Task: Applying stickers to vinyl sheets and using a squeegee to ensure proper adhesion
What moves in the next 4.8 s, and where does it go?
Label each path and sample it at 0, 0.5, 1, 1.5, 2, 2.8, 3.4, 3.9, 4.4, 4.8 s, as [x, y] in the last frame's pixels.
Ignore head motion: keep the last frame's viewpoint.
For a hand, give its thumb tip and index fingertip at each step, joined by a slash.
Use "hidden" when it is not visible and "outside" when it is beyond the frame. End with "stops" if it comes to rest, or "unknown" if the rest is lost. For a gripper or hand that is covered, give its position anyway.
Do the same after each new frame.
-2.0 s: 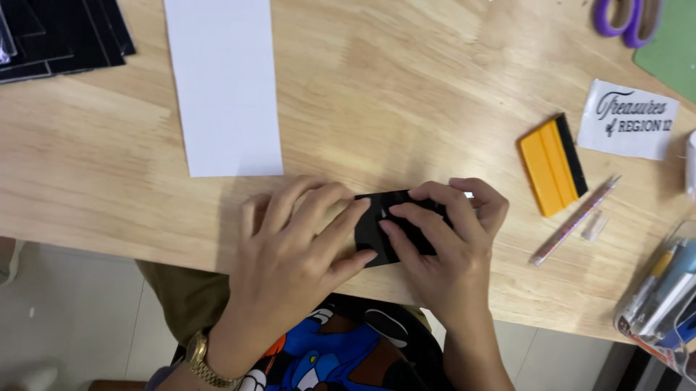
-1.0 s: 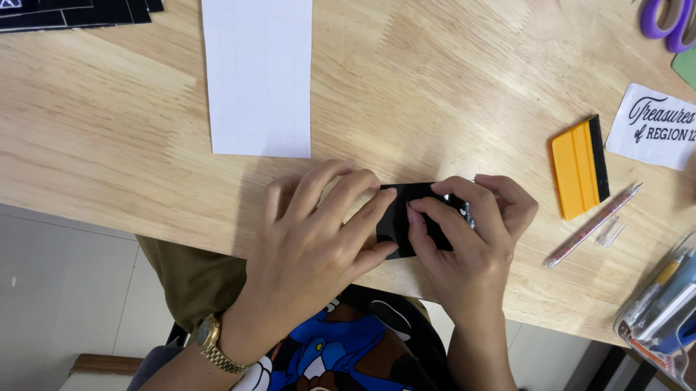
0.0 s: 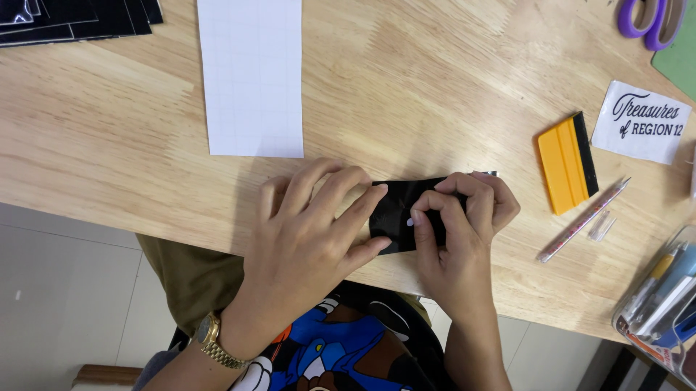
right hand: [423, 208]/[417, 212] [417, 212]/[411, 217] [429, 204]/[429, 199] [410, 196]/[405, 201] [440, 179]/[443, 185] [427, 235]/[433, 236] [410, 212]/[411, 215] stops

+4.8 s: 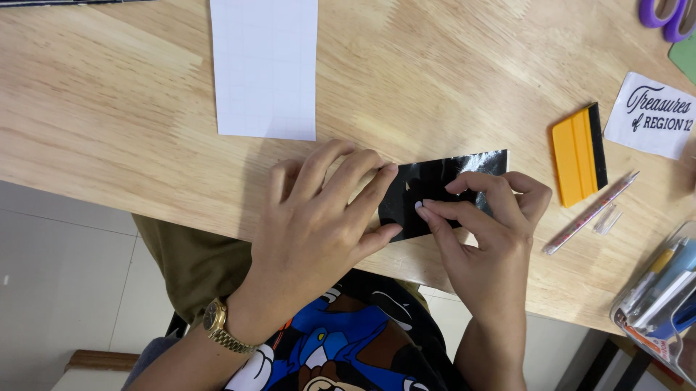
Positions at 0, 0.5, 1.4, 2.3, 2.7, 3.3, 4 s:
right hand: [424, 200]/[423, 205] [428, 195]/[426, 204] [428, 202]/[424, 207] [435, 201]/[428, 202] [448, 295]/[447, 303] [480, 243]/[482, 241] [472, 181]/[467, 186]

